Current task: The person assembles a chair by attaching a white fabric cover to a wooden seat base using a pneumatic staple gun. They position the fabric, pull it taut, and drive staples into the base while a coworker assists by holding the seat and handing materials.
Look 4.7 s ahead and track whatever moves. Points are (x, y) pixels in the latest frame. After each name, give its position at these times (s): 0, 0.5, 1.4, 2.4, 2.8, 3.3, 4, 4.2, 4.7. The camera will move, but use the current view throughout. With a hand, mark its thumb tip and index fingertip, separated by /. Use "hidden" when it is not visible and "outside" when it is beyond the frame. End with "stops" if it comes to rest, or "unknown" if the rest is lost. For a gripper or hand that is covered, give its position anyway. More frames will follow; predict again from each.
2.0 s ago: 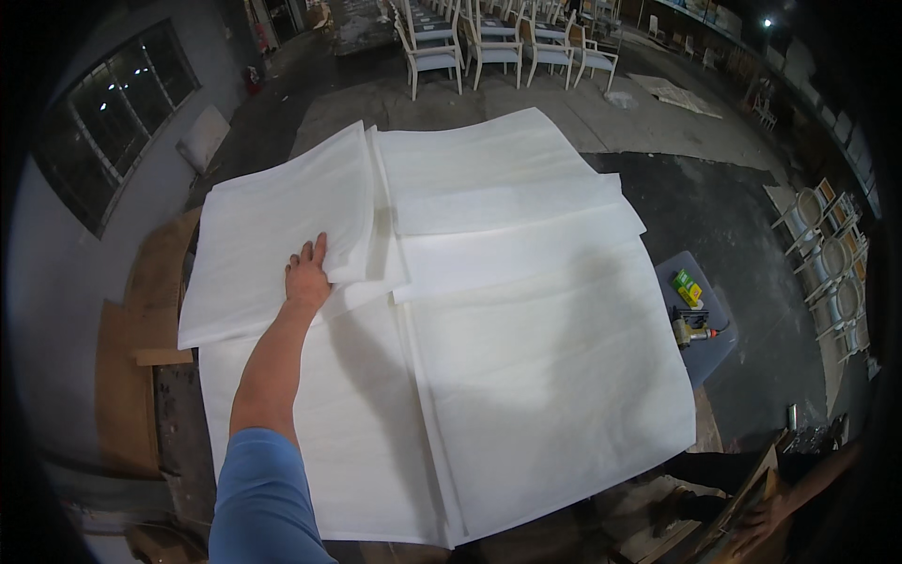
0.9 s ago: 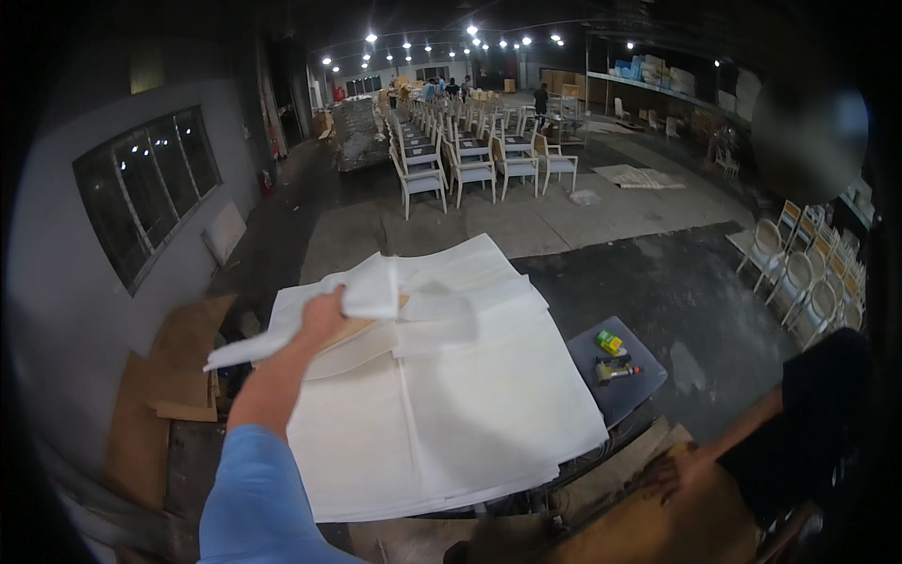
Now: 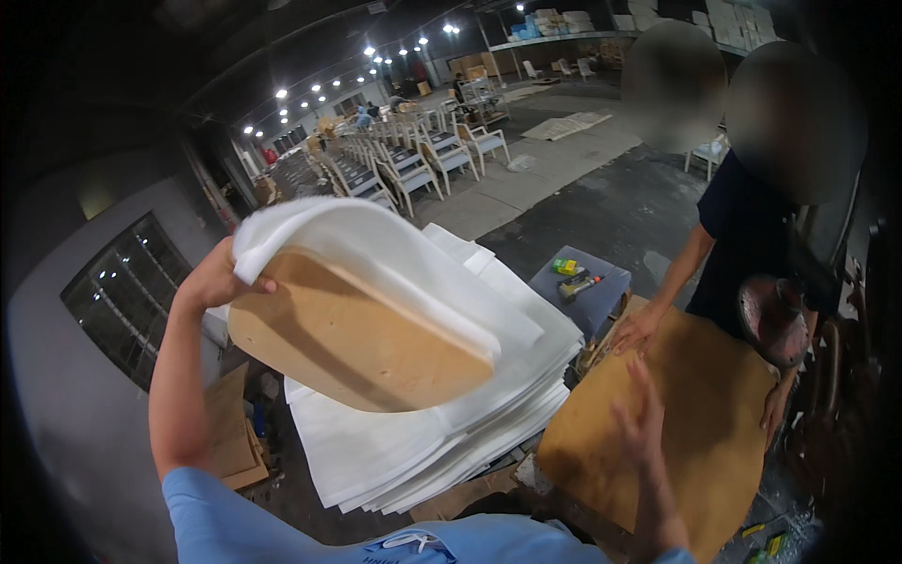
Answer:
wooden seat base with white foam padding: (369, 321) (404, 354) (473, 263) (673, 384) (708, 415) (687, 420) (689, 431) (693, 427) (684, 426)
left hand: (275, 290)/(278, 243) (330, 328)/(339, 287) (400, 317)/(400, 307) (528, 329)/(560, 325) (562, 358)/(595, 358) (583, 399)/(600, 405) (587, 414)/(587, 407) (589, 415)/(589, 402) (607, 474)/(626, 457)
right hand: (617, 405)/(638, 359) (478, 453)/(472, 421) (533, 275)/(527, 268) (732, 473)/(719, 448) (756, 498)/(745, 486) (738, 512)/(738, 505) (727, 509)/(729, 514) (723, 504)/(728, 511) (722, 504)/(738, 510)

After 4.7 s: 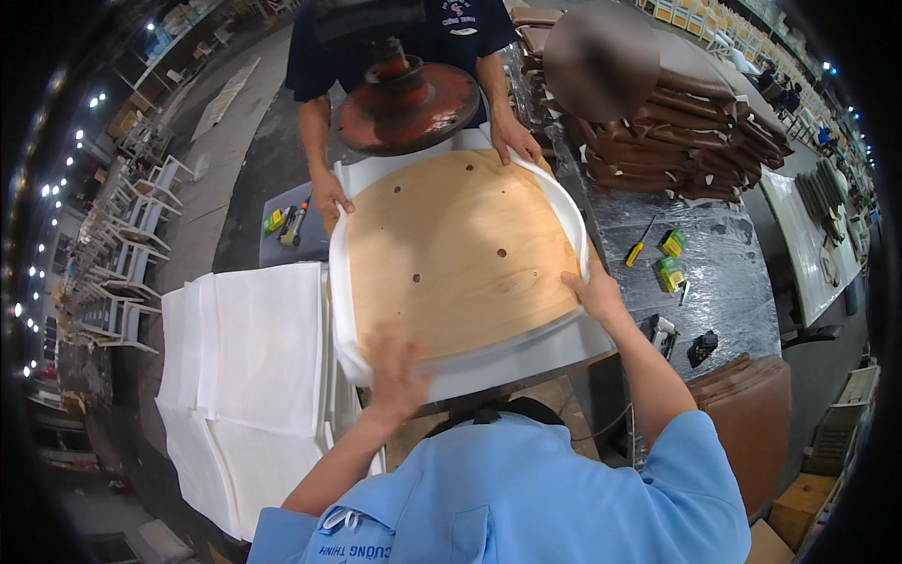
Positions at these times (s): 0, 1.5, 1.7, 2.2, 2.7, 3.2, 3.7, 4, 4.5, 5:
brown leather cover with tan backing: (327, 289) (334, 273) (330, 277) (335, 276) (331, 267) (337, 262) (332, 263) (331, 264) (332, 279) (329, 275)
left hand: (424, 362)/(420, 335) (346, 307)/(347, 313) (345, 315)/(348, 328) (333, 308)/(335, 311) (353, 304)/(354, 311) (349, 301)/(350, 311) (338, 296)/(344, 311) (339, 296)/(347, 312) (345, 335)/(354, 342) (342, 303)/(348, 313)
right hand: (563, 277)/(588, 264) (580, 256)/(582, 260) (581, 260)/(586, 269) (584, 238)/(581, 247) (584, 245)/(582, 250) (581, 237)/(584, 241) (584, 253)/(584, 265) (584, 250)/(583, 259) (595, 267)/(595, 281) (584, 249)/(580, 266)

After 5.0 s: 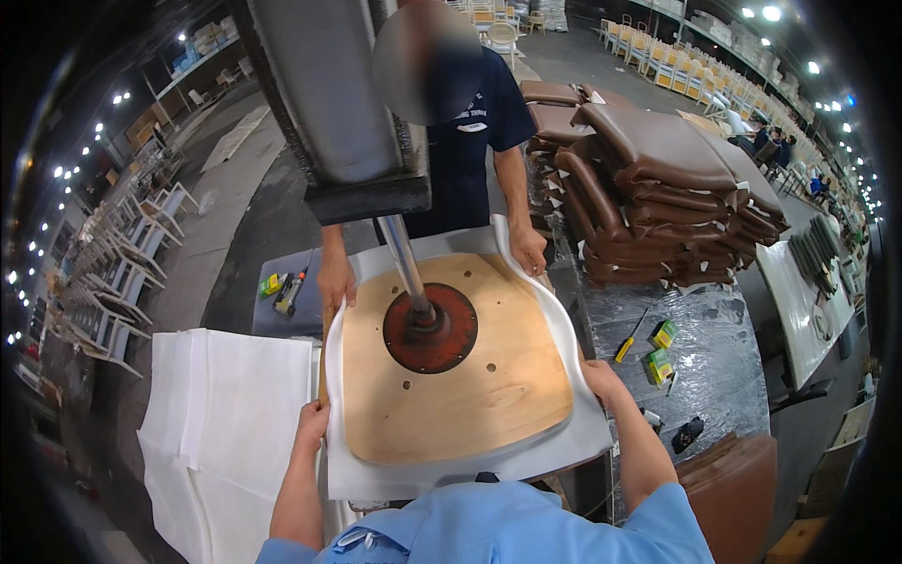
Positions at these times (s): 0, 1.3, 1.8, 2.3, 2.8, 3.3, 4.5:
brown leather cover with tan backing: (323, 369) (333, 368) (336, 365) (336, 365) (338, 362) (342, 357) (341, 364)
left hand: (334, 395)/(338, 404) (334, 405)/(344, 419) (436, 415)/(427, 412) (432, 416)/(422, 417) (400, 458)/(420, 470) (410, 456)/(425, 466) (444, 459)/(463, 471)
right hand: (574, 359)/(569, 374) (574, 373)/(581, 389) (487, 398)/(500, 393) (474, 399)/(486, 395) (430, 478)/(437, 456) (432, 471)/(444, 455) (508, 462)/(497, 472)

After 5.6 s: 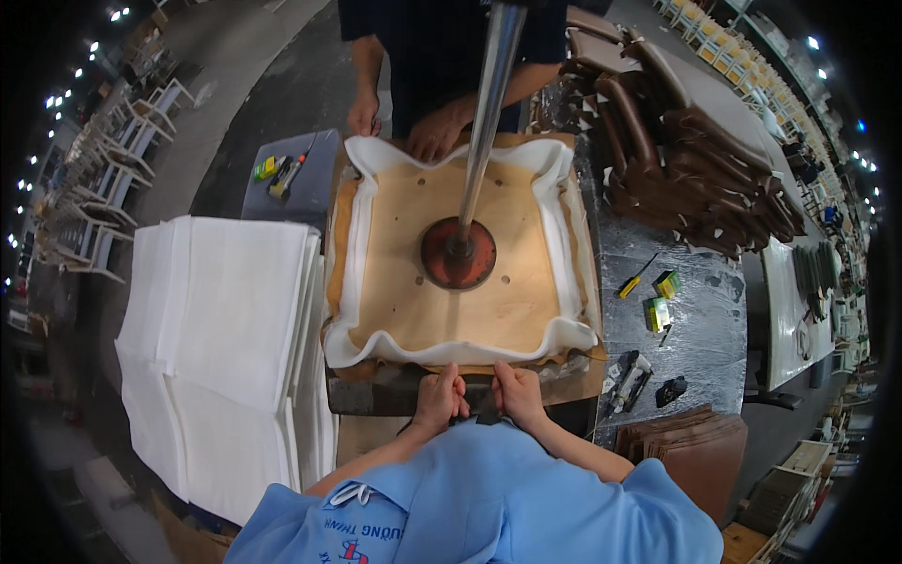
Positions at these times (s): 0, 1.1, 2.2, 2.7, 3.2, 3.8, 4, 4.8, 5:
pneumatic staple gun: (630, 382) (630, 382) (630, 382) (630, 382) (630, 382) (638, 375) (646, 369) (632, 395) (620, 396)
left hand: (451, 360)/(460, 392) (496, 353)/(514, 381) (388, 351)/(412, 366) (380, 346)/(386, 366) (370, 346)/(379, 360) (520, 399)/(513, 407) (548, 406)/(538, 405) (602, 419)/(606, 403) (586, 447)/(596, 401)
right hand: (499, 361)/(493, 389) (530, 350)/(536, 378) (471, 343)/(450, 375) (457, 355)/(449, 387) (560, 384)/(544, 396) (613, 371)/(627, 372) (630, 369)/(641, 373) (661, 368)/(625, 363) (650, 365)/(614, 364)

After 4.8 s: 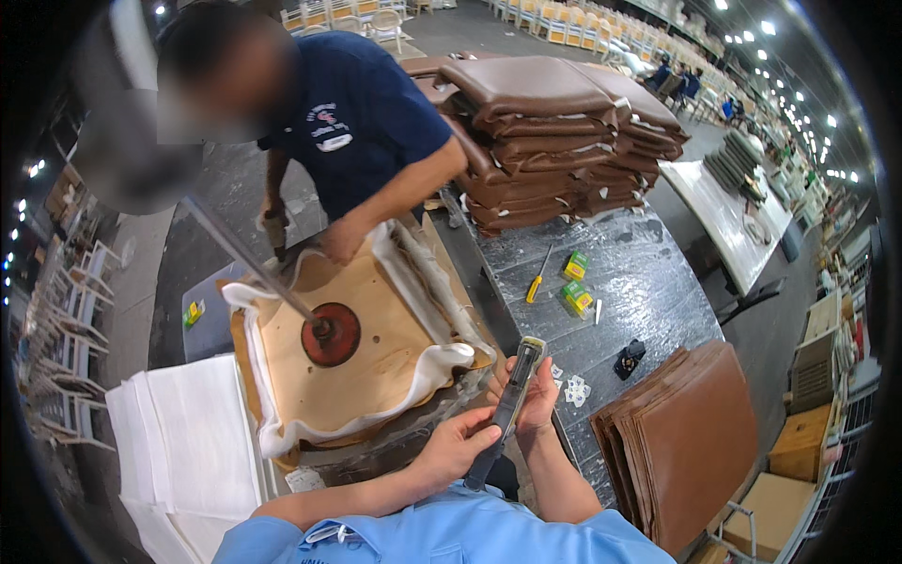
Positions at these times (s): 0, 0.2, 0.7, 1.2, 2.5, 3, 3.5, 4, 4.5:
pneumatic staple gun: (513, 395) (497, 398) (510, 394) (541, 344) (555, 338) (580, 326) (571, 367) (542, 370) (531, 360)
strip of metal staples: (598, 310) (598, 310) (598, 310) (598, 310) (619, 301) (600, 301) hidden hidden hidden
left hand: (500, 428)/(506, 412) (494, 460)/(484, 415) (506, 401)/(523, 409) (545, 370)/(546, 356) (567, 353)/(557, 340) (597, 340)/(591, 329) (588, 400)/(586, 376) (535, 427)/(518, 387) (525, 382)/(508, 364)
right hand: (554, 354)/(511, 367) (537, 358)/(493, 374) (541, 349)/(498, 364) (593, 338)/(595, 338) (633, 307)/(636, 305) (612, 335)/(609, 325) (579, 354)/(546, 369) (569, 339)/(547, 359) (550, 349)/(531, 369)

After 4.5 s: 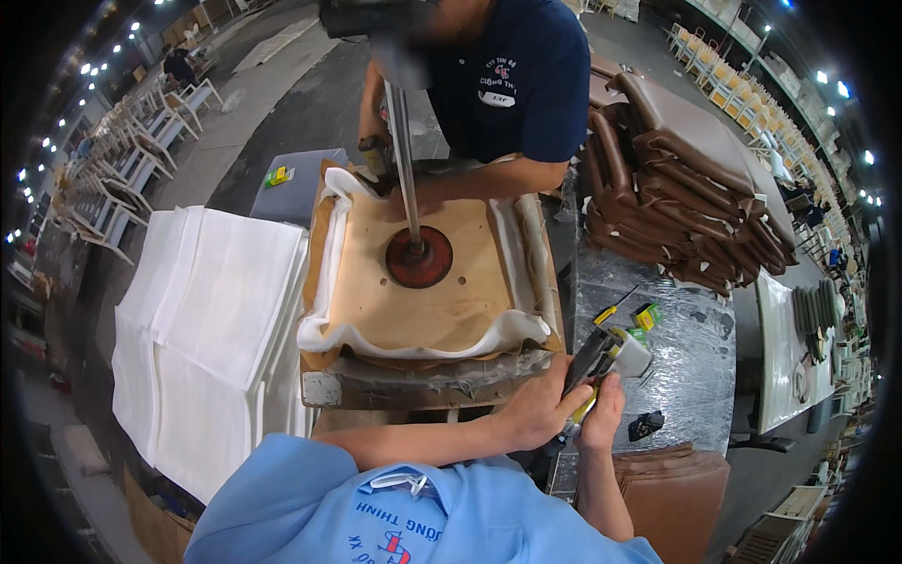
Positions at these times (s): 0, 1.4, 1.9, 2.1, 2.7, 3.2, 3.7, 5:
pneumatic staple gun: (595, 374) (579, 387) (598, 384) (569, 382) (567, 419) (518, 415) (513, 384) (499, 368)
left hand: (584, 389)/(574, 366) (502, 456)/(520, 404) (528, 446)/(544, 398) (526, 434)/(538, 395) (519, 444)/(541, 407) (472, 362)/(466, 350) (472, 350)/(469, 342) (417, 339)/(419, 346)
right hand: (614, 373)/(588, 381) (627, 374)/(584, 360) (652, 367)/(607, 376) (602, 371)/(569, 377) (572, 430)/(575, 400) (505, 412)/(518, 398) (494, 385)/(501, 378) (476, 373)/(486, 366)

